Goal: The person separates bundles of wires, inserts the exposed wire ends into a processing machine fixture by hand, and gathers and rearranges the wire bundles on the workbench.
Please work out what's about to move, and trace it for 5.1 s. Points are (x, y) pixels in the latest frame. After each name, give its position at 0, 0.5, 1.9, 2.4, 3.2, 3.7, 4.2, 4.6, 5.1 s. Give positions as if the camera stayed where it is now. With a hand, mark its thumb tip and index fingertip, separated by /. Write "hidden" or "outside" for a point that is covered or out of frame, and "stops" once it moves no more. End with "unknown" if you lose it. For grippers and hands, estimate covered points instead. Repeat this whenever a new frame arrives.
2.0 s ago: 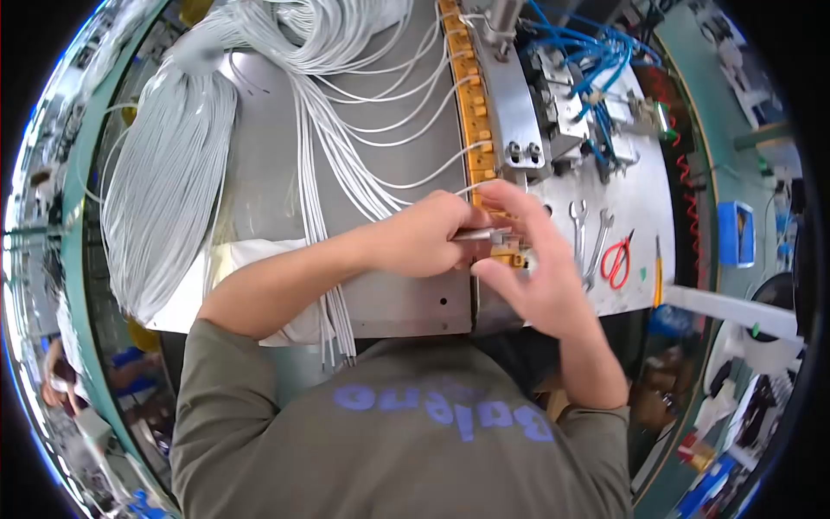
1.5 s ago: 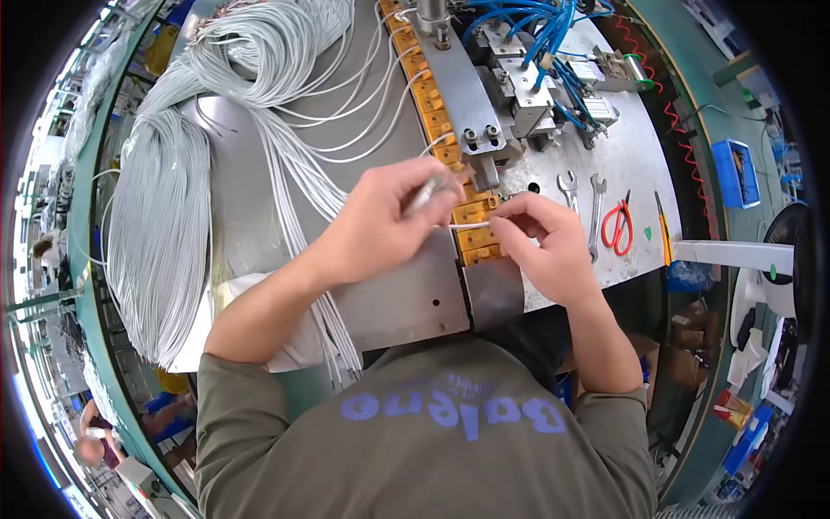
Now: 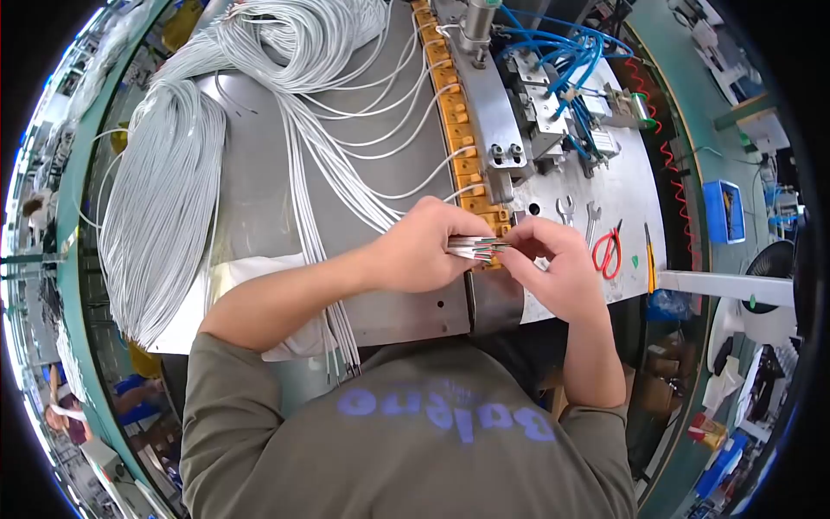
bunch of white wires with stripped ends: (367, 208) (328, 219) (347, 243) (347, 243) (347, 243) (329, 179) (337, 159) (328, 151) (323, 153)
loose bundle of white wires: (310, 240) (310, 240) (310, 240) (310, 240) (342, 255) (357, 254) (361, 235) (347, 241) (351, 243)
left hand: (478, 260)/(486, 251) (429, 308)/(432, 302) (77, 452)/(53, 421) (85, 409)/(58, 369) (314, 246)/(275, 207) (321, 205)/(290, 179) (311, 146)/(298, 145) (318, 164)/(310, 165) (321, 160)/(312, 159)
right hand: (505, 255)/(509, 251) (366, 286)/(362, 269) unknown

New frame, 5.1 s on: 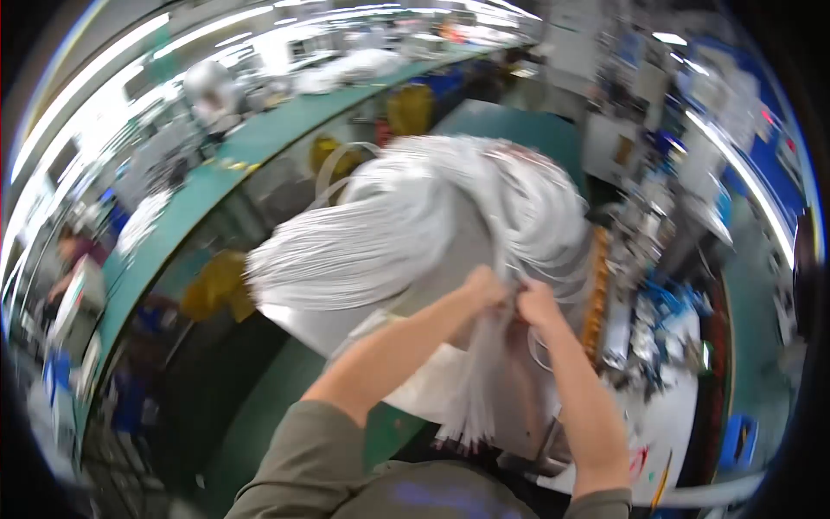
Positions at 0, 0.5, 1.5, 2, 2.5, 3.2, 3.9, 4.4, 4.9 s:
bunch of white wires with stripped ends: (514, 296) (522, 287) (537, 340) (529, 346) (524, 340) (510, 340) (499, 304) (514, 342) (539, 340)
loose bundle of white wires: (482, 363) (513, 350) (479, 336) stops
left hand: (504, 299)/(496, 294) (513, 287)/(509, 286) (392, 238)/(395, 236) (502, 384)/(515, 376) (577, 414)/(583, 405) (555, 432)/(562, 427) (468, 398)/(472, 395) (547, 411)/(547, 407) (583, 399)/(594, 400)
right hand: (521, 290)/(516, 290) (514, 277)/(508, 283) (561, 393)/(559, 406) (563, 402)/(564, 418) (579, 406)/(590, 384) (564, 391)/(568, 377) (561, 398)/(562, 412) (572, 410)/(579, 395) (585, 408)/(602, 378)

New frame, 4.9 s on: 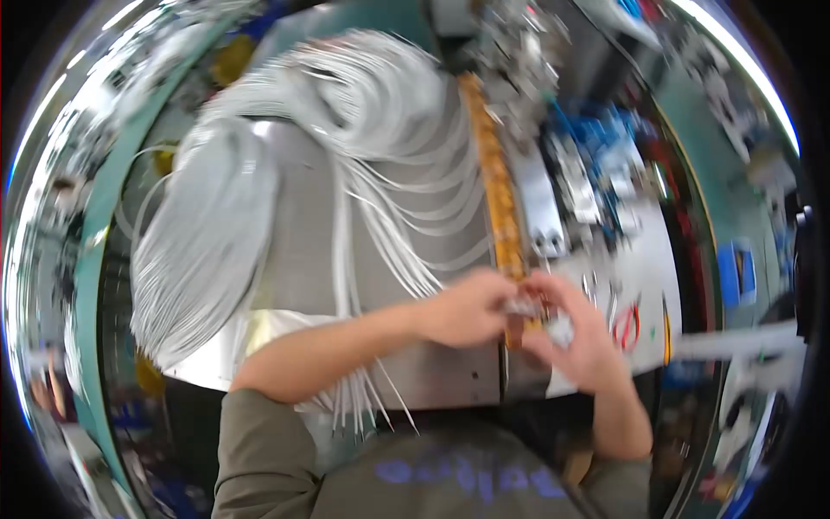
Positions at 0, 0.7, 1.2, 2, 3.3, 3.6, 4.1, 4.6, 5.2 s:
left hand: (519, 324)/(537, 317) (521, 330)/(514, 324) (522, 340)/(533, 331) (521, 318)/(520, 317) (503, 324)/(512, 312) (495, 307)/(511, 294) (506, 308)/(523, 296) (522, 302)/(522, 296) (533, 316)/(519, 311)
right hand: (525, 338)/(533, 285) (559, 295)/(555, 306) (544, 331)/(545, 326) (547, 318)/(543, 316) (544, 316)/(543, 326) (549, 301)/(546, 309) (556, 289)/(553, 300) (540, 307)/(538, 302) (546, 318)/(536, 306)

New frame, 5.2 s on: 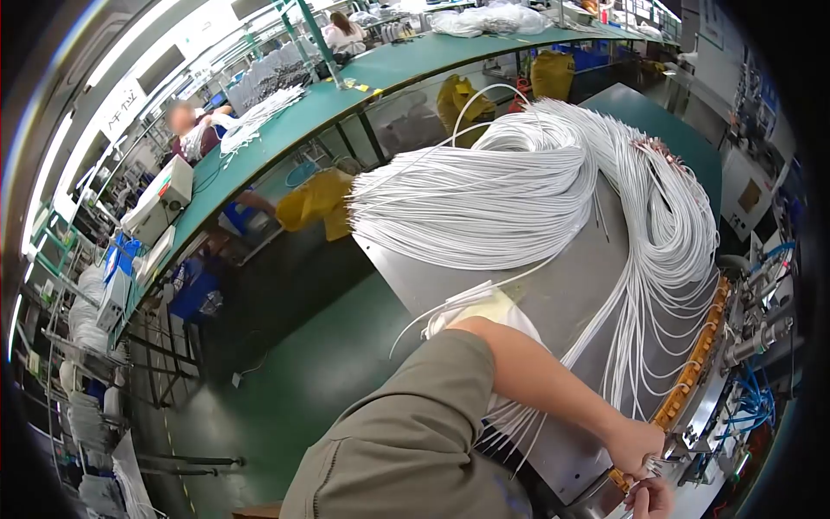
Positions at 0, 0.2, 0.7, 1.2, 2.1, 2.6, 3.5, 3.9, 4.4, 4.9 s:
bunch of white wires with stripped ends: (617, 376) (616, 386) (633, 393) (645, 393) (620, 386) (636, 380) (637, 384) (612, 368) (614, 361) (603, 365)
left hand: (637, 477)/(633, 467) (635, 478)/(631, 468) (636, 469)/(644, 470) (638, 473)/(643, 472) (624, 458)/(633, 458) (645, 457)/(650, 456) (647, 471)/(643, 469) (637, 472)/(635, 464) (639, 475)/(633, 470) (566, 486)/(570, 476)
right hand: (647, 484)/(649, 472) (643, 488)/(642, 485) (645, 481)/(645, 478) (649, 479)/(645, 482) (648, 471)/(638, 479) (657, 479)/(654, 480) (652, 479)/(651, 477) (649, 478)/(651, 470) (652, 474)/(645, 472) (747, 461)/(750, 448)

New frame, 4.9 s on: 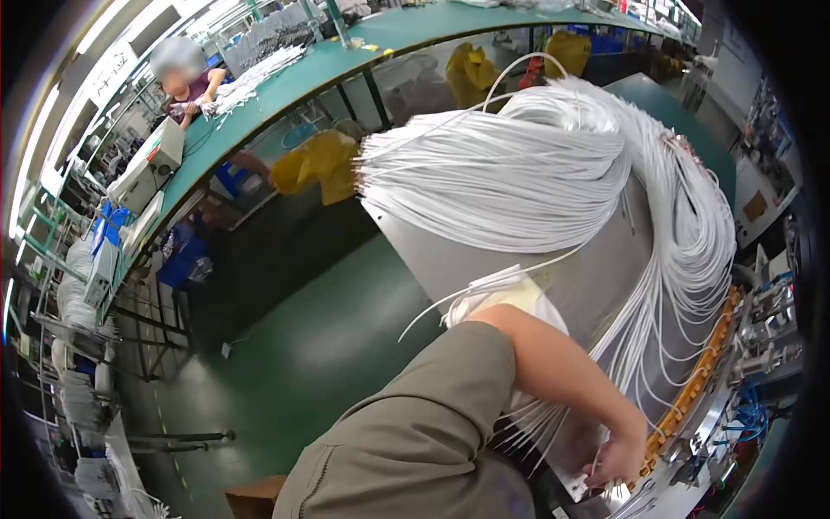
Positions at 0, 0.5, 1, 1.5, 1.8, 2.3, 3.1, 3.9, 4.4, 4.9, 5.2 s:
bunch of white wires with stripped ends: (625, 363) (626, 358) (625, 369) (636, 380) (630, 373) (641, 369) (643, 367) (637, 368) (656, 386) (673, 398) (671, 399)
left hand: (580, 485)/(584, 475) (580, 484)/(584, 474) (584, 479)/(587, 473) (592, 475)/(595, 471) (595, 477)/(601, 473) (597, 496)/(608, 493) (628, 475)/(633, 467) (646, 477)/(644, 472) (648, 478)/(650, 475) (651, 478)/(648, 479) (654, 474)/(658, 474)

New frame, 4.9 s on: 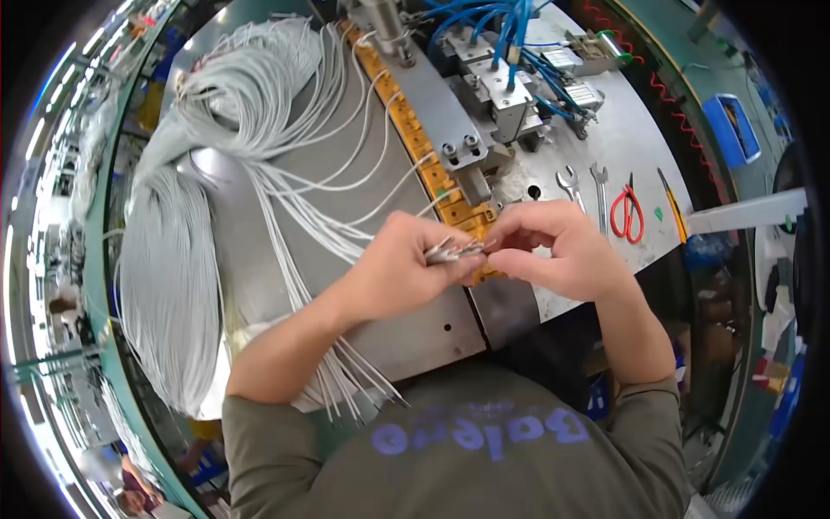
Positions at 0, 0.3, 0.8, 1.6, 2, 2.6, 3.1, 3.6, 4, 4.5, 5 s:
left hand: (470, 265)/(473, 267) (465, 259)/(469, 251) (473, 266)/(479, 256) (471, 259)/(476, 251) (469, 264)/(478, 254) (450, 245)/(458, 231) (462, 244)/(469, 234) (472, 252)/(478, 243) (478, 259)/(477, 255) (471, 253)/(479, 247) (473, 258)/(476, 244)
right hand: (497, 251)/(494, 248) (498, 251)/(496, 245) (502, 254)/(500, 249) (497, 251)/(495, 250) (495, 253)/(501, 253) (509, 214)/(512, 225) (513, 224)/(511, 225) (502, 251)/(501, 240) (502, 252)/(499, 251) (499, 245)/(499, 246) (506, 242)/(514, 249)

